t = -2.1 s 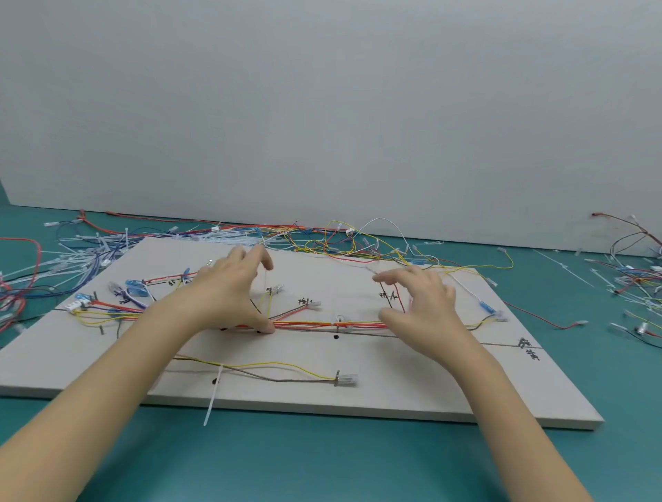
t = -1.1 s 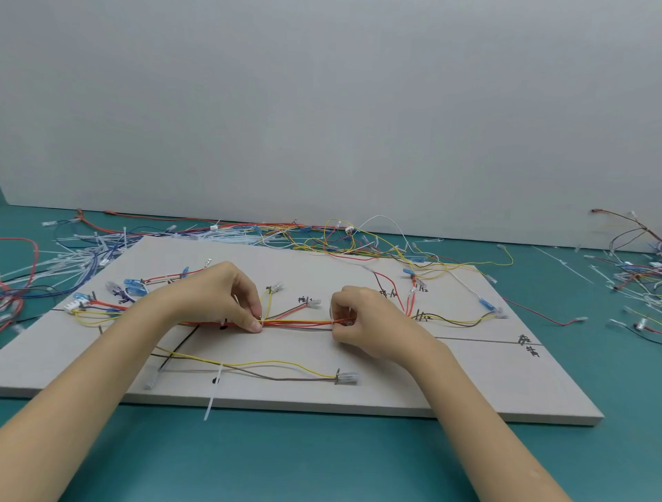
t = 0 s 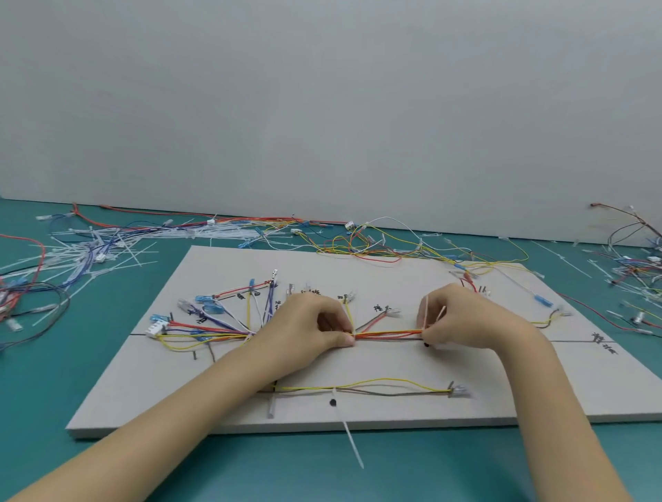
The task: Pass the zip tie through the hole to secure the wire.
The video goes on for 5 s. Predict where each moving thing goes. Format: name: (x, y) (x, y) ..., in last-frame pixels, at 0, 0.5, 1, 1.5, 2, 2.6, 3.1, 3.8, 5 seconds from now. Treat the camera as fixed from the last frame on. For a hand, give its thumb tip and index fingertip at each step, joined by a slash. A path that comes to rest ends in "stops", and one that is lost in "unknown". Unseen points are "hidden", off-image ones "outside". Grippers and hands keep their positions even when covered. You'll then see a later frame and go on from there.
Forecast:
multicolored wire harness: (353, 336) (344, 338) (344, 338) (344, 338) (344, 334) (345, 318) (342, 309) (343, 316) (342, 306)
left hand: (354, 340)/(352, 333) (299, 326)/(278, 322) (282, 348)/(280, 327) (292, 347)/(282, 337) (295, 335)/(280, 337) (293, 347)/(281, 332) (294, 334)/(274, 326) (260, 337)/(274, 323) (262, 316)/(270, 303)
right hand: (428, 337)/(421, 336) (348, 341)/(349, 330) (352, 335)/(351, 335) (352, 336)/(343, 330) (353, 332)/(348, 329) (354, 316)/(347, 315) (346, 310)/(339, 306) (347, 313)/(341, 313) (349, 301)/(341, 294)

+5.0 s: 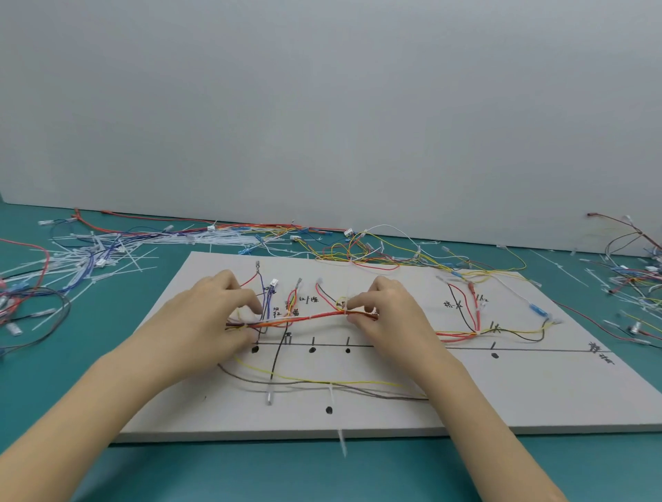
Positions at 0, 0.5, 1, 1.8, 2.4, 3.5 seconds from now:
multicolored wire harness: (339, 313) (338, 286) (337, 319) (346, 312) (347, 274) (308, 286)
left hand: (260, 322)/(268, 310) (246, 280)/(257, 275) (259, 299)/(267, 283) (304, 313)/(297, 262) (305, 298)/(308, 268) (249, 233)/(237, 182)
right hand: (347, 308)/(339, 301) (358, 287)/(356, 285) (356, 321)/(351, 322) (380, 311)/(375, 313) (426, 265)/(412, 254) (385, 318)/(372, 286)

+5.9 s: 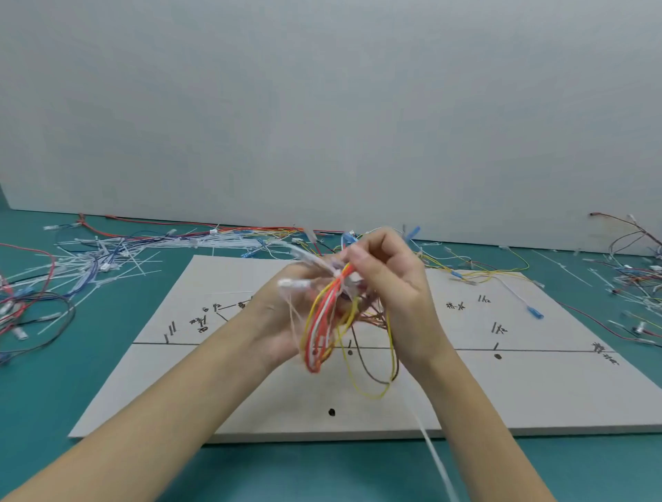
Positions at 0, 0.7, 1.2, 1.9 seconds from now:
multicolored wire harness: (336, 308) (335, 286) (351, 286) (496, 244)
left hand: (362, 265)/(388, 257) (300, 223)/(328, 207) (342, 213)/(370, 208) (347, 292)/(365, 297)
right hand: (353, 251)/(350, 266) (304, 297)/(335, 247) (330, 294)/(352, 268) (470, 223)/(491, 239)

